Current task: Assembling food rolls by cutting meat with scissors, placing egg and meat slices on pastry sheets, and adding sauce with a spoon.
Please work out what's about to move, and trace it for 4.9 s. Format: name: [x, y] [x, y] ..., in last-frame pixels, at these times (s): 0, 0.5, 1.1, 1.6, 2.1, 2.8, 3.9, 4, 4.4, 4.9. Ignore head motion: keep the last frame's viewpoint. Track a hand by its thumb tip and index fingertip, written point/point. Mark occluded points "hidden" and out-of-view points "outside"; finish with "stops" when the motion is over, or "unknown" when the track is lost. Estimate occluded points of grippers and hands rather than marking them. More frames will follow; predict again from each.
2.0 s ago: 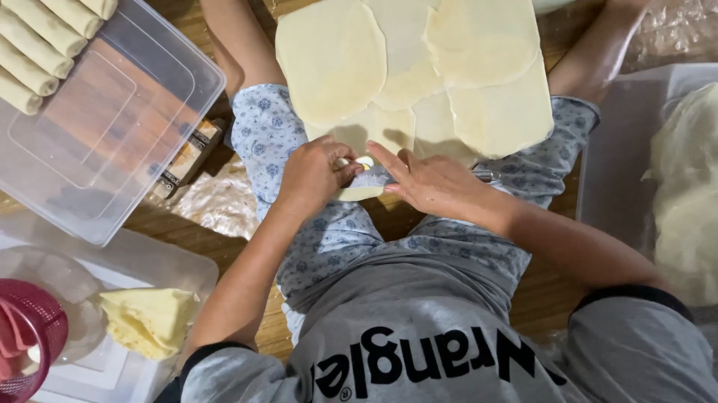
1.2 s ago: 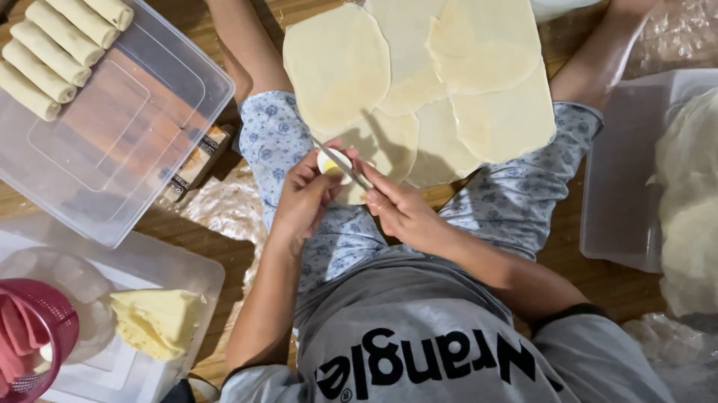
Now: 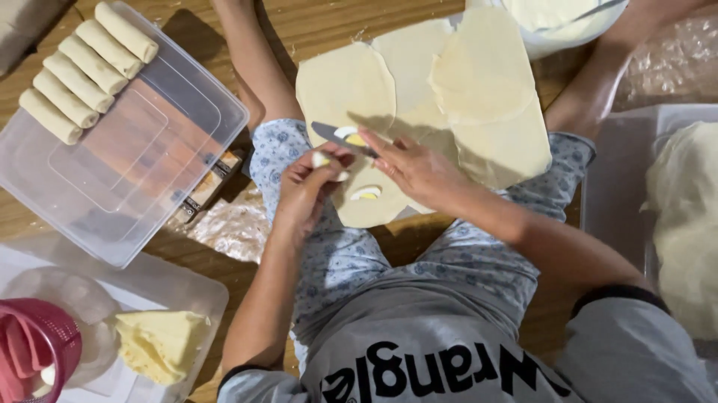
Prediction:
steel table knife: [361, 147] [386, 136] [384, 135] [405, 147] [375, 167] [391, 156] [455, 120] [455, 121] [486, 143] [430, 159]
boiled egg piece: [325, 163] [328, 121] [318, 117] [308, 113] [360, 149] [378, 145] [408, 102] [406, 97] [394, 74] [419, 137]
boiled egg slice: [352, 135] [357, 128] [354, 120] [346, 119] stops
left hand: [343, 168]/[340, 149] [349, 129]/[343, 110] [345, 123]/[345, 121] [313, 103]/[314, 91] [367, 165]/[370, 124] [389, 163]/[387, 123] [427, 110]/[426, 101] [425, 107]/[424, 103] [424, 75]/[408, 58] [420, 156]/[435, 114]
right hand: [378, 162]/[358, 128] [373, 144]/[360, 97] [375, 148]/[363, 99] [419, 160]/[404, 135] [387, 181]/[374, 152] [399, 171]/[387, 136] [453, 129]/[451, 80] [455, 131]/[452, 83] [493, 156]/[484, 114] [441, 176]/[430, 147]

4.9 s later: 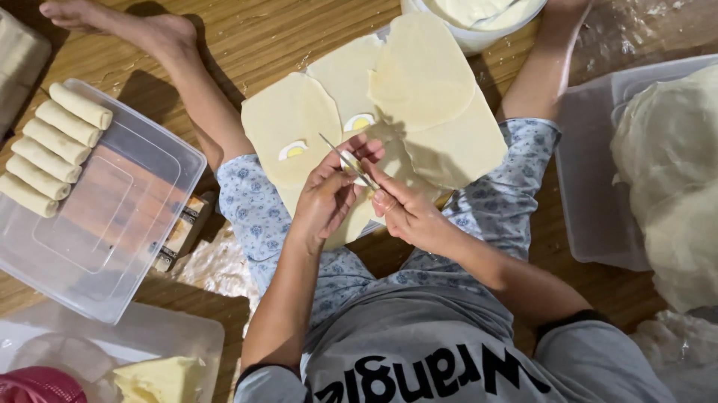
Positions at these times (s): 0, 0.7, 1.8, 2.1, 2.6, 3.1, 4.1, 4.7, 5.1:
steel table knife: [368, 181] [371, 183] [473, 114] [468, 114] [478, 147] [411, 192] [402, 186] [433, 170] [494, 166]
boiled egg piece: [350, 163] [355, 168] hidden hidden [387, 106] [385, 160] [385, 167] [408, 168] hidden
boiled egg slice: hidden hidden hidden hidden hidden hidden hidden [420, 150] [472, 155]
left hand: [353, 182]/[363, 138] [358, 186]/[367, 142] [439, 114]/[437, 108] [437, 104]/[435, 101] [368, 65]/[409, 81] [343, 137]/[399, 126] [344, 141]/[402, 131] [369, 135]/[426, 126] [457, 156]/[449, 146]
right hand: [381, 197]/[367, 169] [386, 201]/[371, 174] [463, 121]/[461, 75] [466, 124]/[462, 75] [493, 162]/[485, 120] [407, 185]/[399, 153] [409, 190]/[396, 162] [443, 185]/[434, 155] [492, 176]/[493, 131]

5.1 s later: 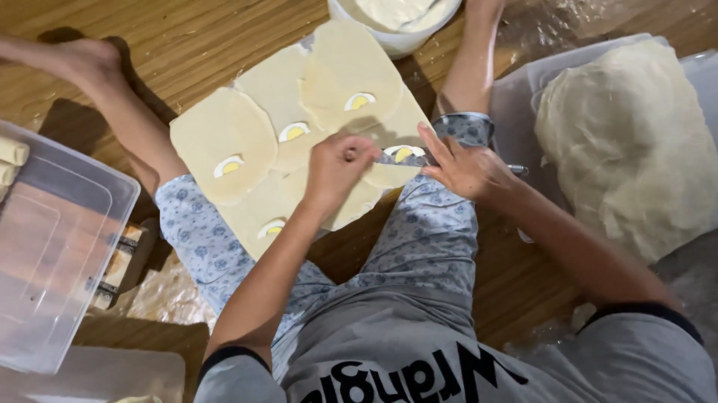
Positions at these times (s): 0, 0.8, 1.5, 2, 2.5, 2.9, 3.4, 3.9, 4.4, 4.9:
steel table knife: [426, 162] [437, 157] [458, 186] [460, 191] [460, 188] [460, 190] [470, 192] [439, 217] [405, 245] [367, 276]
boiled egg piece: hidden hidden [354, 171] [353, 178] [352, 185] stops
left hand: [387, 156]/[378, 147] [405, 151]/[400, 146] [356, 191]/[361, 139] [344, 197]/[352, 189] [357, 190]/[360, 184] [349, 192]/[347, 179] [358, 187]/[354, 185] [361, 194]/[354, 180] [265, 255]/[247, 233] outside
right hand: [426, 172]/[420, 128] [432, 166]/[423, 122] [461, 199]/[470, 146] [458, 205]/[469, 153] [461, 204]/[475, 150] [464, 204]/[483, 152] [473, 207]/[498, 166] [509, 212]/[533, 195] [514, 229]/[525, 226] [350, 232]/[348, 217]

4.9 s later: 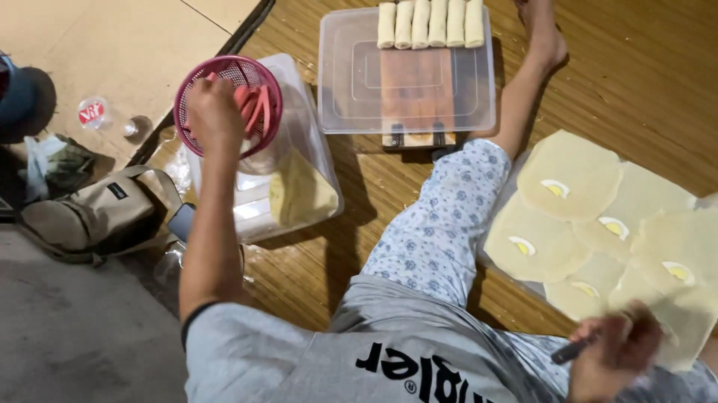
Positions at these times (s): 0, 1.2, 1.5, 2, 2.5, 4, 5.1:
steel table knife: [574, 349] [550, 267] [587, 278] [580, 280] [576, 280] [596, 283] [581, 279]
pink sausage: hidden [554, 225] [585, 247] [592, 253] [576, 254] [578, 264] [575, 254]
left hand: [230, 94]/[236, 99] [528, 207]/[525, 207] [561, 256]/[568, 238] [571, 255]/[578, 241] [567, 205]/[571, 223] [588, 257]/[595, 248] [571, 250]/[576, 237]
right hand: [619, 319]/[629, 311] [556, 273]/[558, 243] [595, 281]/[593, 254] [586, 286]/[590, 256] [580, 287]/[585, 259] [605, 287]/[605, 259] [579, 291]/[593, 262]

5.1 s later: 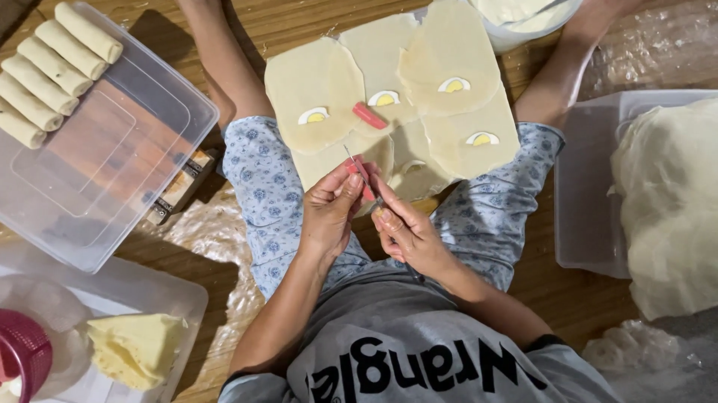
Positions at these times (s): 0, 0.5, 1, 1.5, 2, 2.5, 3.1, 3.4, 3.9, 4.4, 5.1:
steel table knife: [378, 199] [386, 186] [382, 188] [376, 193] [386, 190] [413, 183] [417, 179] [392, 182] [380, 189] [376, 185] [381, 186]
pink sausage: [360, 178] [347, 164] [358, 161] [355, 162] [358, 150] [362, 143] [365, 136] stops
pink sausage piece: [370, 115] [370, 115] [370, 115] [370, 115] [370, 115] [371, 114] [370, 96] [371, 157] [363, 167] [364, 173] [360, 166]
left hand: [358, 176]/[355, 156] [342, 157]/[338, 140] [354, 161]/[349, 143] [358, 164]/[355, 145] [366, 158]/[357, 136] [368, 125]/[374, 121] [366, 109]/[365, 74] [373, 153]/[374, 135] [367, 169]/[361, 147] [369, 174]/[364, 153] [359, 167]/[353, 151]
right hand: [385, 212]/[375, 175] [391, 185]/[384, 152] [384, 186]/[377, 155] [379, 198]/[372, 165] [393, 186]/[388, 149] [419, 163]/[408, 138] [423, 170]/[417, 141] [395, 185]/[389, 150] [386, 198]/[377, 162] [386, 203]/[378, 170] [388, 190]/[382, 157]

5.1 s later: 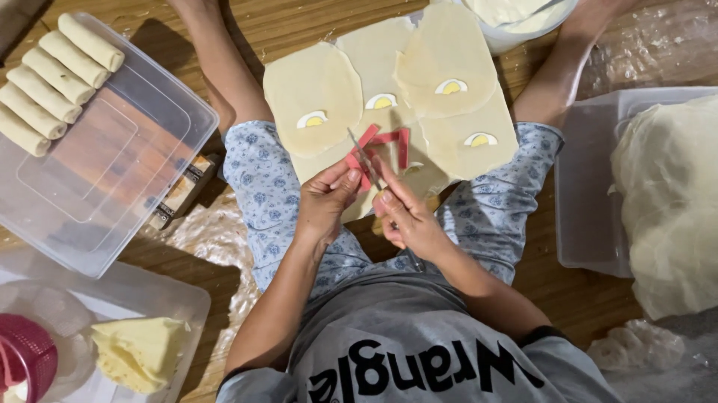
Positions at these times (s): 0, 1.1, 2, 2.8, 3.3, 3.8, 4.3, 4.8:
steel table knife: [380, 190] [394, 195] [137, 218] [97, 399] [109, 366] stops
pink sausage piece: [359, 170] [359, 166] [58, 294] [135, 344] [298, 172] [312, 127] [311, 127] hidden
pink sausage strip: [386, 138] [386, 138] [386, 138] [386, 138] [386, 138] [381, 140] [375, 143] [382, 109]
left hand: [358, 172]/[352, 156] [365, 173]/[360, 155] [66, 300]/[52, 295] [126, 359]/[106, 361] [292, 178]/[283, 172] [308, 133]/[297, 131] [350, 148]/[344, 144] [347, 124]/[349, 118]
right hand: [387, 194]/[381, 161] [397, 187]/[390, 155] [155, 224]/[120, 204] [113, 340]/[88, 344] [307, 172]/[299, 158] [314, 124]/[314, 125] [370, 149]/[366, 130] [389, 103]/[387, 101]

